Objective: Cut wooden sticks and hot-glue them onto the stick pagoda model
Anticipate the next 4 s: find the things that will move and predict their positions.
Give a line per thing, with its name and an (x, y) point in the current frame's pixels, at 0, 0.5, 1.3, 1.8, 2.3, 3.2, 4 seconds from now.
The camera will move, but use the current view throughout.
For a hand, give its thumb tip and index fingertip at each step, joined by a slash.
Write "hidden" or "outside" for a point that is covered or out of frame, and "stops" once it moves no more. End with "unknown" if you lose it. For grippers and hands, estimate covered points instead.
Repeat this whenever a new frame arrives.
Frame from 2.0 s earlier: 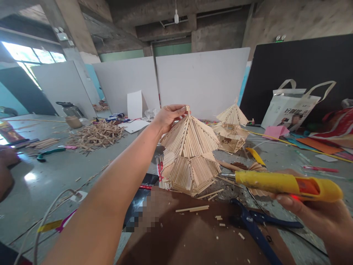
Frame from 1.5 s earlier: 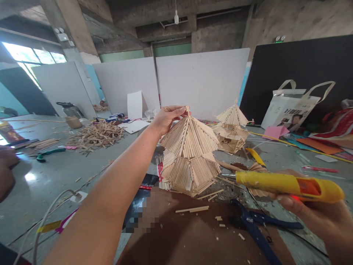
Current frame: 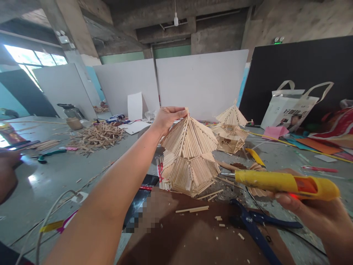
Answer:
yellow hot glue gun: (285, 184) (291, 182) (296, 178) stops
large two-tier stick pagoda model: (189, 154) (189, 154) (189, 154) (189, 154) (191, 153) (195, 153) (196, 152)
left hand: (187, 110)/(188, 112) (159, 124)/(164, 127) (202, 209)/(207, 209) (190, 200)/(189, 189) unknown
right hand: (275, 196)/(271, 191) (278, 192)/(280, 187) (280, 190)/(283, 186) (281, 191)/(284, 187) stops

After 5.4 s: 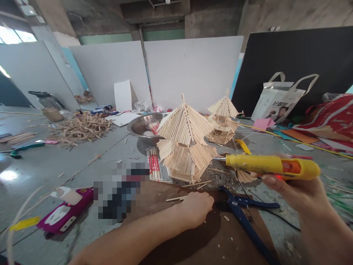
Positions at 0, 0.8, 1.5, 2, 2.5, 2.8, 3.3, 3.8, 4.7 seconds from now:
yellow hot glue gun: (271, 166) (257, 172) (246, 177) (246, 177) (248, 176) (248, 176) (265, 171) stops
short wooden stick piece: hidden (196, 167) (198, 169) (198, 170) (198, 169) (199, 169) (187, 151) (176, 99) (182, 98)
left hand: (211, 211)/(209, 210) (198, 165)/(192, 171) (199, 167)/(194, 171) (199, 168)/(194, 172) (200, 170)/(194, 173) (201, 170)/(195, 174) (190, 153)/(186, 160) (177, 98)/(176, 102) (183, 96)/(181, 99)

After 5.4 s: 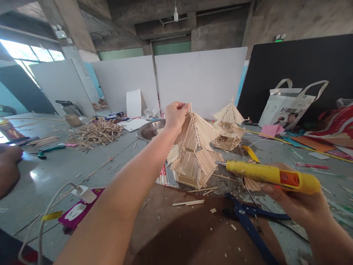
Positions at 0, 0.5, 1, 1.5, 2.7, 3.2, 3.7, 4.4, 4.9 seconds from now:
yellow hot glue gun: (270, 175) (270, 175) (269, 174) (269, 174) (271, 175) (274, 172) (271, 172) (264, 174) (257, 181)
short wooden stick piece: (213, 211) (213, 211) (213, 211) (213, 211) (213, 211) hidden hidden (210, 179) (207, 177)
left hand: (190, 104)/(188, 109) (190, 107)/(187, 108) (192, 107)/(191, 104) (190, 104)/(191, 107) (170, 110)/(170, 110) (216, 217)/(211, 218) (216, 211)/(213, 209) (212, 181)/(210, 188) (207, 176)/(204, 183)
right hand: (261, 185)/(262, 181) (259, 184)/(261, 181) (259, 185)/(261, 182) (258, 186)/(261, 183) (260, 183)/(262, 179) (263, 183)/(263, 176) (261, 182)/(265, 182) (257, 184)/(256, 179) (253, 193)/(252, 185)

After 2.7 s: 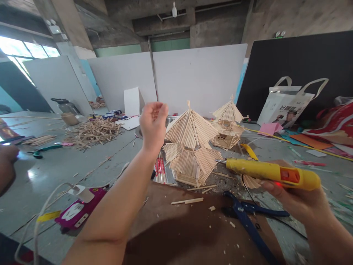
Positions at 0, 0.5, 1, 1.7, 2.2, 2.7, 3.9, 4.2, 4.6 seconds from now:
yellow hot glue gun: (270, 173) (274, 170) (271, 170) (263, 172) (256, 180) (253, 181) stops
short wooden stick piece: (212, 209) hidden hidden (209, 177) stops
left hand: (168, 107)/(168, 108) (215, 215)/(210, 216) (215, 209)/(212, 207) (211, 179)/(208, 187) (206, 174)/(203, 181) (207, 175)/(203, 181) (208, 175)/(203, 182) (208, 176)/(205, 183) (208, 176)/(206, 184)
right hand: (259, 181)/(261, 177) (262, 181)/(262, 174) (260, 180)/(264, 180) (257, 182)/(255, 177) (253, 191)/(252, 183) stops

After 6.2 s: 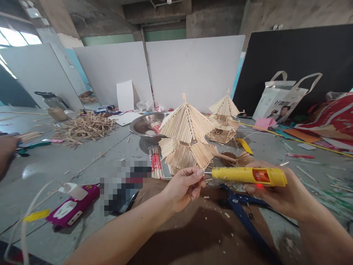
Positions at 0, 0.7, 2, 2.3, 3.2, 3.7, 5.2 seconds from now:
yellow hot glue gun: hidden (250, 160) (260, 154) stops
short wooden stick piece: (203, 173) (204, 172) (183, 99) stops
left hand: (204, 170)/(201, 179) (205, 172)/(203, 181) (184, 98)/(182, 104) (184, 97)/(182, 104) (186, 97)/(182, 102) (185, 96)/(184, 100) (189, 102)/(186, 103)

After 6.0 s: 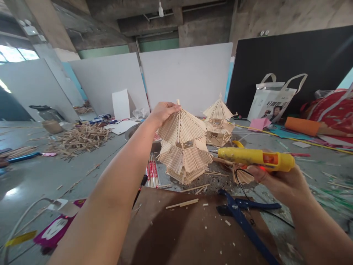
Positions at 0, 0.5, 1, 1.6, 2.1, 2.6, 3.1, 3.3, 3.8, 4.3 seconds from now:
yellow hot glue gun: (255, 158) (256, 159) (259, 158) (260, 157) (264, 157) (262, 144) (213, 169) (205, 179) (215, 180) (211, 177)
short wooden stick piece: (178, 102) (178, 103) (179, 102) (186, 102) stops
left hand: (182, 108)/(181, 109) (185, 108)/(184, 111) (184, 108)/(182, 109) (187, 109)/(191, 109) (186, 110)/(188, 109) (194, 157)/(195, 165) (233, 196)/(237, 187) (230, 199)/(231, 194) (228, 204)/(224, 206) (225, 206)/(220, 205)
right hand: (247, 168)/(244, 167) (247, 169)/(246, 166) (250, 169)/(249, 166) (251, 168)/(250, 166) (252, 166)/(253, 166) (259, 148)/(254, 150) (218, 183)/(212, 170) (256, 169)/(221, 162) (227, 143)/(227, 143) (236, 148)/(239, 150)

